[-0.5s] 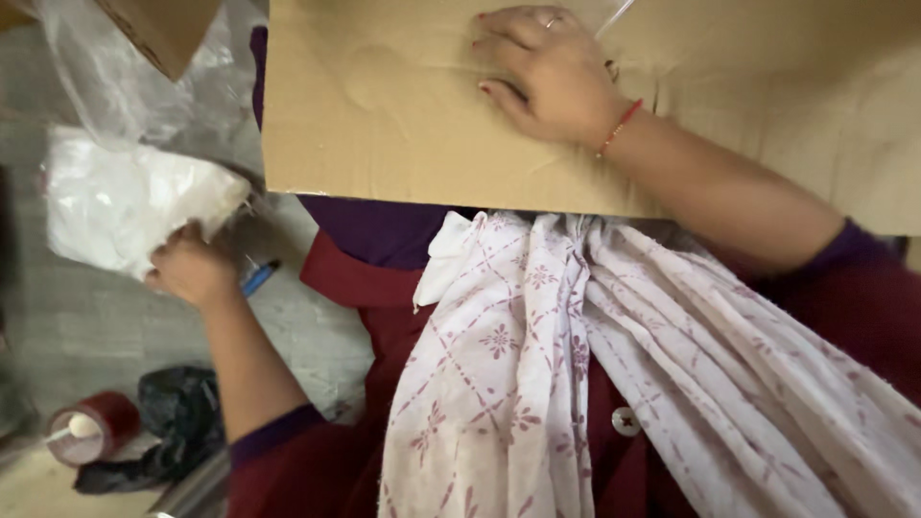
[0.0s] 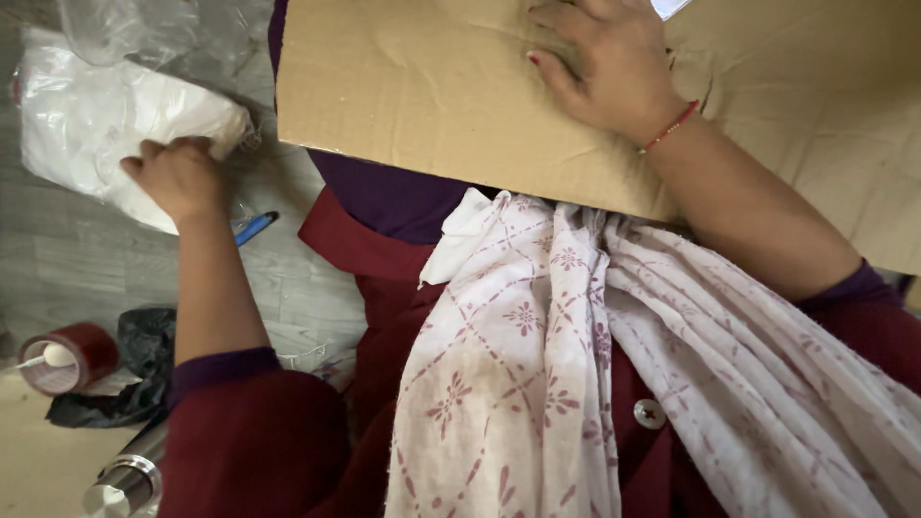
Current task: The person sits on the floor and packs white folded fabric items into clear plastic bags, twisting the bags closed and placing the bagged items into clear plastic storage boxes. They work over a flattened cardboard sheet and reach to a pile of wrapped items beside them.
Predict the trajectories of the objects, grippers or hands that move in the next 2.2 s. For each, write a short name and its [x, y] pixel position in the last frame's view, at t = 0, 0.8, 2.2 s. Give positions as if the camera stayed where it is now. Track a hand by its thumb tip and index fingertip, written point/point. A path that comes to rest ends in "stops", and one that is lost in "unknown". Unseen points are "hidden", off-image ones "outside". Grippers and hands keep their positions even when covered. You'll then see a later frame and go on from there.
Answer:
bundle of white plastic bags: [127, 127] [109, 129] [306, 76]
left hand: [203, 147]/[204, 144] [165, 148]/[162, 149] [378, 69]/[377, 46]
right hand: [547, 58]/[544, 25] [547, 60]/[541, 29] [425, 77]/[397, 34]

